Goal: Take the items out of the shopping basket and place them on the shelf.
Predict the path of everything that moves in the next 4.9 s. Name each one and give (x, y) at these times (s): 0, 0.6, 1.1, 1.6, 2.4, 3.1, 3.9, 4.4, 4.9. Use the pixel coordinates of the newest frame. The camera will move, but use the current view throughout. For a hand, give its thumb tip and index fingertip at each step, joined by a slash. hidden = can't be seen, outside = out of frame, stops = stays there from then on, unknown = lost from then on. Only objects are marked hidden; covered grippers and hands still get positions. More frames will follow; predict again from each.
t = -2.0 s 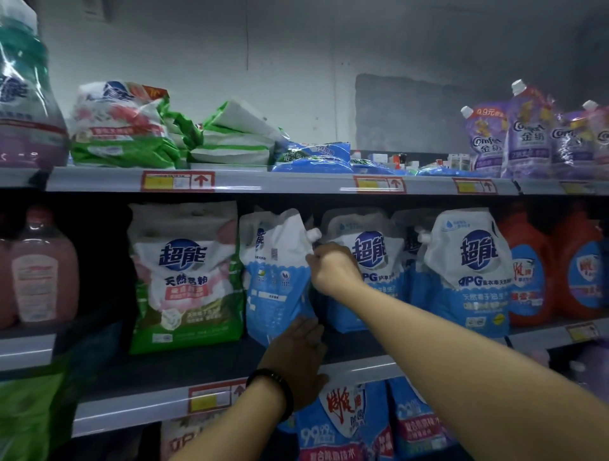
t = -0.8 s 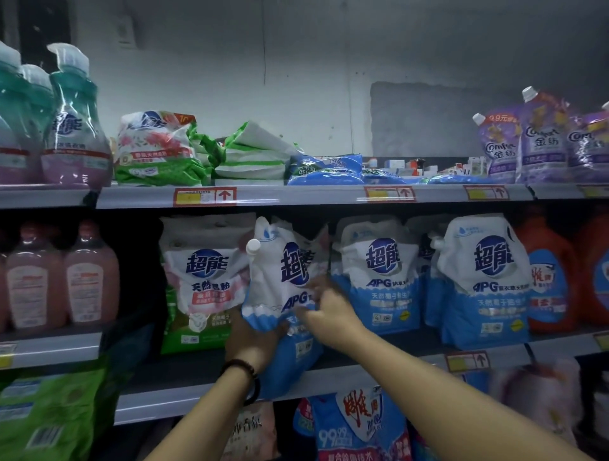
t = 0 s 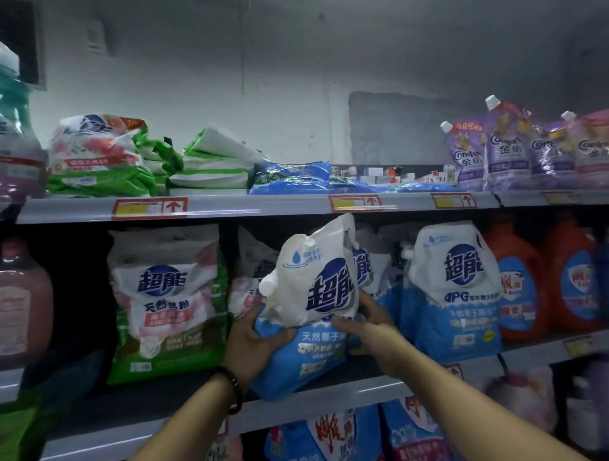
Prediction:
blue and white spouted detergent pouch: (304, 309) (361, 305) (351, 305) (349, 304) (359, 296) (359, 296) hidden hidden hidden
pink detergent bottle: (19, 302) (19, 302) (19, 302) (19, 302) (19, 302) (19, 302) (6, 302) (3, 301) (17, 300)
left hand: (295, 332)/(284, 314) (342, 303)/(343, 306) (325, 298)/(333, 321) (313, 303)/(322, 318) (200, 391)/(201, 397) (17, 372)/outside (31, 367)/outside (24, 370)/outside (7, 399)/outside
right hand: (329, 322)/(337, 295) (392, 308)/(404, 283) (344, 335)/(392, 293) (342, 332)/(385, 292) (243, 369)/(253, 358) (24, 357)/(37, 351) outside/(25, 322) outside/(9, 308) outside/(40, 309)

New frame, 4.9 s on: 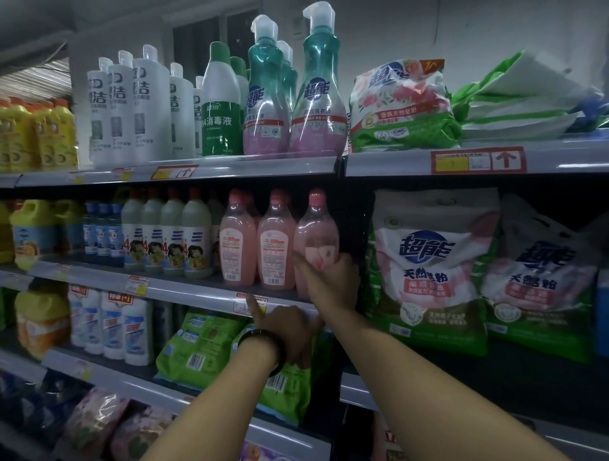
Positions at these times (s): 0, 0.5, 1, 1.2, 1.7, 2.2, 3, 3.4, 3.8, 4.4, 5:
left hand: (320, 327)/(307, 351) (305, 298)/(288, 315) (291, 240)/(294, 217) (288, 236)/(283, 219) (265, 250)/(289, 206) (255, 252)/(293, 205) (239, 248)/(246, 195) (249, 255)/(253, 216) (253, 249)/(236, 216) (220, 254)/(225, 234) (217, 246)/(229, 238)
right hand: (291, 249)/(326, 256) (310, 241)/(333, 257) (320, 248)/(334, 263) (324, 249)/(336, 262) (324, 250)/(337, 261) (310, 256)/(333, 261) stops

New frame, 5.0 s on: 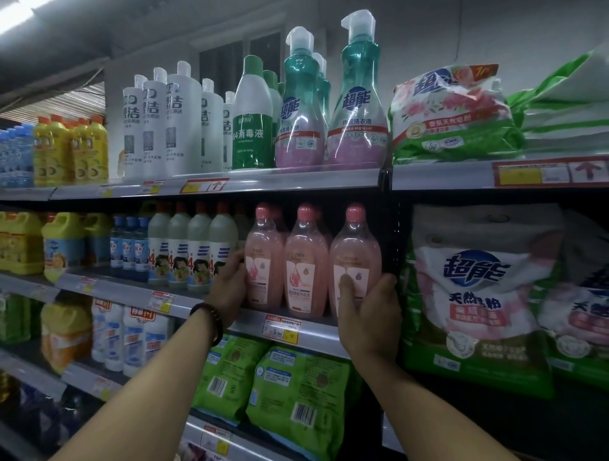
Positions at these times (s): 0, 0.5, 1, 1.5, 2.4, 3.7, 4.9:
green and blue soap powder bag with bear: (300, 397) (300, 397) (300, 397) (299, 396) outside outside (310, 395)
left hand: (244, 263)/(257, 255) (269, 342)/(261, 313) outside outside outside outside (283, 446)/(285, 411)
right hand: (348, 276)/(372, 283) (354, 281)/(383, 283) outside/(338, 452) (322, 405)/(324, 425) outside outside (309, 437)/(358, 394)

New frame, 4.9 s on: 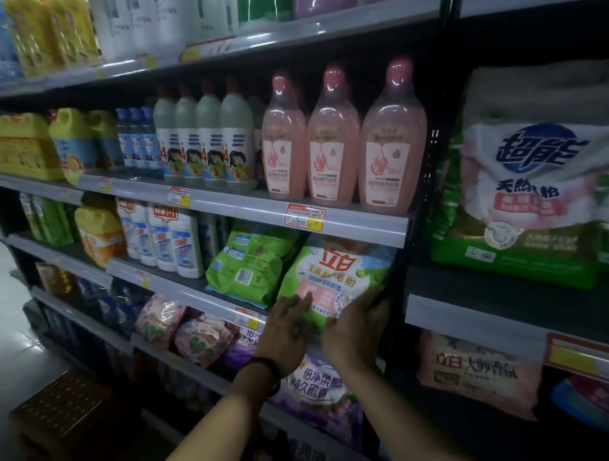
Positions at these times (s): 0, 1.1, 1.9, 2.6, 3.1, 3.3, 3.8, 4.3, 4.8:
green and blue soap powder bag with bear: (251, 266) (248, 255) (229, 371) (238, 460) (222, 412) (231, 390) (248, 289) (243, 257) (247, 256)
left hand: (307, 324)/(308, 297) (241, 261)/(232, 251) (161, 355)/(171, 342) (205, 420)/(198, 394) (179, 343)/(185, 359) (214, 326)/(204, 329) (238, 303)/(229, 284) (245, 291)/(243, 264) (266, 292)/(250, 265)
right hand: (332, 317)/(381, 283) (296, 352)/(311, 285) (285, 355)/(291, 333) (258, 346)/(290, 328) outside/(275, 403) (249, 437)/(258, 398) (246, 309)/(264, 293) (248, 265)/(288, 248) (243, 275)/(257, 259)

